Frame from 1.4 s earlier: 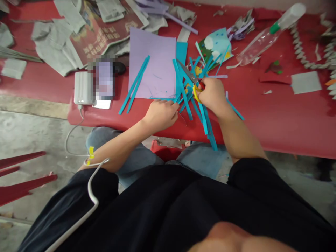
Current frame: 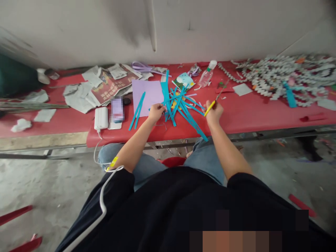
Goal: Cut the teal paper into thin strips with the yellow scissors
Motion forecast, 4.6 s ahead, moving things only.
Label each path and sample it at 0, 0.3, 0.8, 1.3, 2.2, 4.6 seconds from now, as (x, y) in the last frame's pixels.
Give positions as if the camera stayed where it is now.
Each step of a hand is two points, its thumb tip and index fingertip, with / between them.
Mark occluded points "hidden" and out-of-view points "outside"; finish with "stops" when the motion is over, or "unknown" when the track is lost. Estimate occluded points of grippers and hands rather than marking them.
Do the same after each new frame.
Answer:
yellow-handled scissors: (216, 100) (224, 110) (220, 106) (212, 113) (198, 126) (186, 144)
long teal paper strip: hidden (166, 109) (169, 106) (166, 110) (188, 135) (175, 119)
left hand: (166, 107)/(165, 110) (164, 110)/(163, 113) (162, 109)/(158, 107) (176, 124)/(166, 111) (189, 143)/(185, 127) (182, 132)/(179, 137)
right hand: (207, 99)/(207, 105) (219, 104)/(216, 111) (214, 102)/(214, 111) unknown

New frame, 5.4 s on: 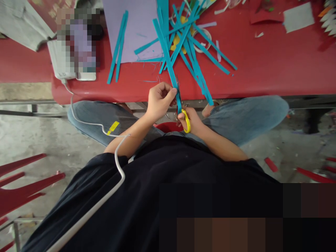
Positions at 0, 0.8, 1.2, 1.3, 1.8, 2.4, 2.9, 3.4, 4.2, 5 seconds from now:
long teal paper strip: (169, 64) (168, 75) (167, 72) (167, 64) (173, 66) (177, 71) (171, 68) (170, 70) (170, 70) (175, 70)
left hand: (178, 85)/(171, 95) (175, 82)/(168, 93) (178, 87)/(168, 94) (179, 88)/(170, 94) (179, 90)/(171, 96) (180, 93)/(173, 99) (180, 92)/(172, 98) (173, 87)/(167, 95) (172, 87)/(169, 95) (178, 90)/(173, 99)

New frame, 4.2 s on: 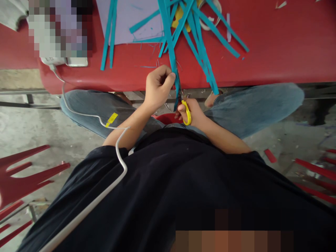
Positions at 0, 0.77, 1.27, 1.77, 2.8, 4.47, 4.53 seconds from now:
long teal paper strip: (171, 50) (176, 51) (174, 46) (171, 48) (174, 50) (177, 49) (178, 49)
left hand: (173, 72)/(169, 83) (179, 76)/(174, 87) (174, 72)/(169, 83) (174, 72)/(169, 83) (176, 76)/(172, 85) (179, 79)/(173, 87) (179, 80)/(172, 87)
right hand: (176, 108)/(177, 111) (180, 106)/(177, 110) (177, 108)/(179, 111) (177, 109)/(177, 112) (183, 110)/(178, 112) (182, 109)/(178, 110) (181, 108)/(178, 111)

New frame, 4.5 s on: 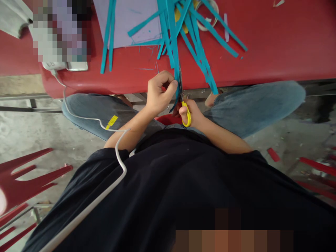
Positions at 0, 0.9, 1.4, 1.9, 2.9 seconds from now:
yellow-handled scissors: (182, 99) (183, 95) (202, 86) (202, 78) (197, 84)
long teal paper strip: (175, 51) (174, 50) (180, 63) (179, 76) (159, 48)
left hand: (177, 82)/(171, 89) (177, 78)/(169, 90) (182, 84)/(176, 93) (187, 86)/(179, 89) (172, 74)/(164, 74)
right hand: (180, 110)/(177, 112) (180, 107)/(179, 112) (179, 98)/(192, 98) (185, 95)/(193, 98) (177, 96)/(185, 97)

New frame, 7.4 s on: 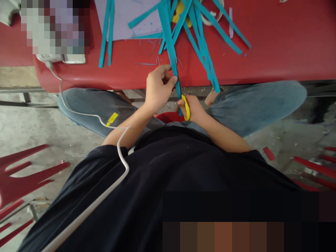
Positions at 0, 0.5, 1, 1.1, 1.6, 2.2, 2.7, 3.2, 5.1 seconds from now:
yellow-handled scissors: (181, 92) (182, 93) (182, 94) (182, 94) (182, 93) (186, 88) (201, 82) (181, 92) hidden
left hand: (179, 72)/(173, 69) (177, 73)/(172, 67) (178, 78)/(176, 72) (179, 79)/(176, 73) (175, 79)/(175, 72) (178, 76)/(175, 70) (178, 69)/(171, 64) (175, 61)/(170, 62) (180, 76)/(173, 83)

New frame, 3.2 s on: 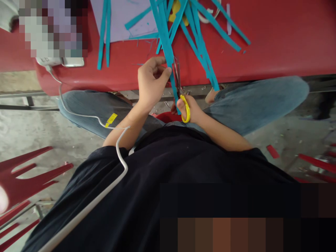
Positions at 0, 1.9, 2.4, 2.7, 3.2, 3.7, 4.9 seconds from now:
yellow-handled scissors: (180, 92) hidden hidden (180, 94) (180, 92) (179, 93) (188, 87)
long teal paper strip: (167, 53) (170, 56) (172, 64) stops
left hand: (171, 61)/(168, 62) (177, 75)/(171, 83) (176, 77)/(170, 85) (176, 77)/(171, 86) (174, 76)/(171, 85) (173, 73)/(170, 83) (178, 72)/(169, 81)

